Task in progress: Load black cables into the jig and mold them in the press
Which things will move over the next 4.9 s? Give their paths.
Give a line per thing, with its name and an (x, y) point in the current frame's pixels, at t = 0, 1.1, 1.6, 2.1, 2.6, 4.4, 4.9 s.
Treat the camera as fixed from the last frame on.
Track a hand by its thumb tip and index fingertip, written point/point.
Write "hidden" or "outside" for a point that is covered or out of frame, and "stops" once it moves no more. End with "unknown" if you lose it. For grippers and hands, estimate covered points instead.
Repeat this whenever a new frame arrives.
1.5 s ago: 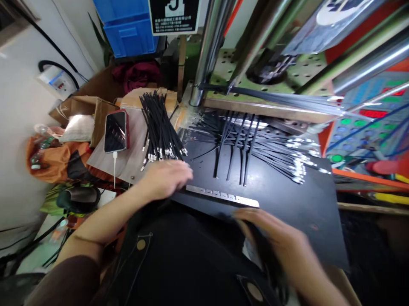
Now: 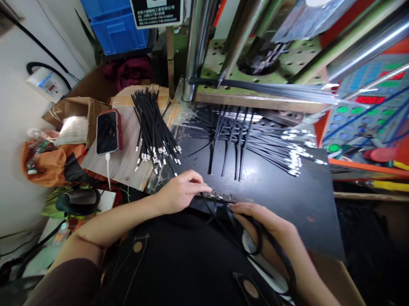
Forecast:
slotted metal jig bar: (224, 197) (234, 199) (219, 196) (216, 196) (217, 198) (205, 188) (205, 188)
slotted metal jig bar: hidden (239, 90) (239, 90) (239, 90) (239, 90) (258, 84) (247, 91)
bunch of black cables: (230, 144) (230, 144) (230, 144) (230, 144) (230, 144) (250, 134) (237, 138)
bunch of black cables: (252, 229) (252, 231) (242, 229) (234, 225) (231, 222) hidden hidden
left hand: (201, 188)/(213, 193) (225, 189)/(248, 187) (198, 192)/(202, 194) (191, 191)/(197, 197) (196, 190)/(200, 196) unknown
right hand: (242, 213)/(234, 212) (250, 198)/(240, 196) (243, 204)/(241, 207) (242, 208)/(232, 205) (241, 210)/(234, 206) (285, 75)/(291, 64) (262, 68)/(268, 58)

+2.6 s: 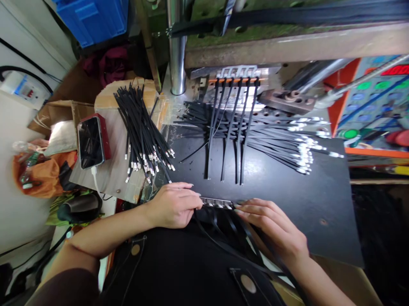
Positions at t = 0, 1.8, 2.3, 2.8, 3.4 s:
slotted metal jig bar: (217, 204) (204, 191) stops
slotted metal jig bar: (236, 79) (257, 71) (244, 79) (257, 151) (287, 179)
bunch of black cables: (229, 130) (221, 136) (218, 136) (222, 170) (272, 132)
bunch of black cables: (233, 234) hidden hidden hidden (231, 141)
right hand: (244, 221)/(236, 219) (291, 55)/(299, 39) (261, 48)/(268, 33) (295, 171)/(295, 147) (308, 136)/(288, 123)

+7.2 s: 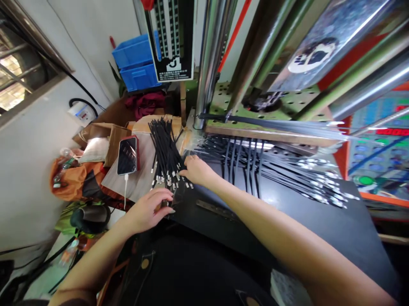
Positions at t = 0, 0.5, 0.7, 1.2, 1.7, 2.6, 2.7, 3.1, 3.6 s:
slotted metal jig bar: (219, 211) (219, 211) (219, 211) (244, 228) (245, 226) (233, 219) (232, 219) (240, 221) (228, 216)
bunch of black cables: (184, 162) (234, 180) (244, 196) (301, 281) (289, 275) (273, 266) (262, 263) (258, 259) (243, 246)
single black cable: (165, 202) (134, 191) (127, 182) hidden hidden hidden hidden hidden hidden
left hand: (171, 206)/(172, 201) (107, 175)/(114, 173) (132, 162)/(136, 162) (225, 217)/(232, 219) (240, 224)/(258, 217) (217, 209)/(226, 217) (217, 211)/(226, 219) (222, 220)/(231, 224) (207, 206)/(209, 212)
right hand: (181, 171)/(185, 165) (286, 205)/(287, 217) unknown

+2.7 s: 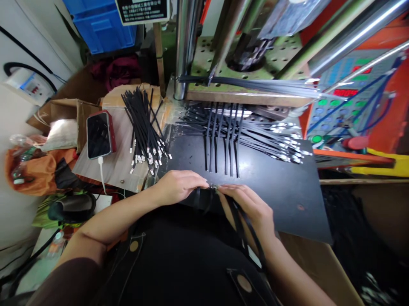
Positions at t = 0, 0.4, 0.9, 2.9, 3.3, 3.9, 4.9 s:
slotted metal jig bar: hidden hidden hidden (230, 92) (229, 98) (268, 157) (260, 172)
slotted metal jig bar: (214, 187) (221, 188) (209, 186) (213, 184) (213, 184) (213, 184) (225, 105)
bunch of black cables: (222, 140) (222, 140) (222, 140) (214, 136) (219, 145) (281, 174) hidden
bunch of black cables: (240, 221) (235, 218) (223, 210) (232, 201) (232, 201) (232, 201) (223, 148)
left hand: (199, 182)/(208, 188) (204, 189)/(211, 192) (189, 179)/(192, 184) (205, 95)/(204, 87) (211, 90)/(213, 85) (269, 146)/(252, 167) (202, 100)/(208, 97)
right hand: (223, 194)/(216, 192) (236, 204)/(226, 202) (230, 196)/(222, 193) (282, 99)/(275, 92) (258, 83)/(255, 78) (283, 165)/(269, 148) (260, 88)/(254, 85)

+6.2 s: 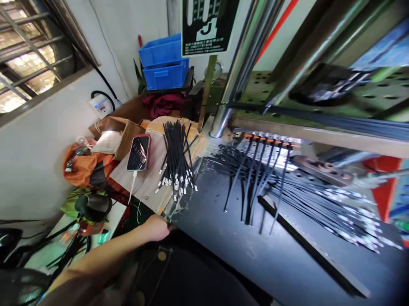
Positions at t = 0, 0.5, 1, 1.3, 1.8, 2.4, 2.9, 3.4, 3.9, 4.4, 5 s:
slotted metal jig bar: (310, 246) (310, 246) (309, 245) (269, 245) (215, 225) (215, 225) (245, 244) (244, 243) (230, 232) (242, 240) (228, 231)
bunch of black cables: hidden hidden hidden hidden (183, 167) (273, 197) (396, 260) outside (267, 291) (284, 298) (270, 300)
single black cable: hidden hidden hidden hidden (166, 173) (111, 171) hidden hidden hidden hidden hidden

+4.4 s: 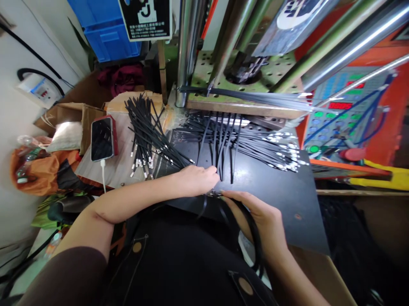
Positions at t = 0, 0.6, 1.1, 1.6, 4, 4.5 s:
slotted metal jig bar: (214, 194) (203, 190) (205, 192) (214, 194) (203, 187) (203, 187)
slotted metal jig bar: hidden hidden hidden (230, 96) (261, 92) (245, 99)
bunch of black cables: (222, 146) (222, 146) (222, 146) (222, 146) (212, 146) (218, 154)
bunch of black cables: (246, 225) (237, 231) (248, 234) (233, 222) hidden hidden
left hand: (211, 179)/(209, 180) (118, 183)/(128, 180) (140, 158)/(148, 161) (197, 191)/(199, 194) unknown
right hand: (229, 201)/(223, 197) (226, 201)/(212, 198) (241, 212)/(229, 207) (233, 201)/(224, 197) (283, 110)/(283, 103) (260, 110)/(256, 107)

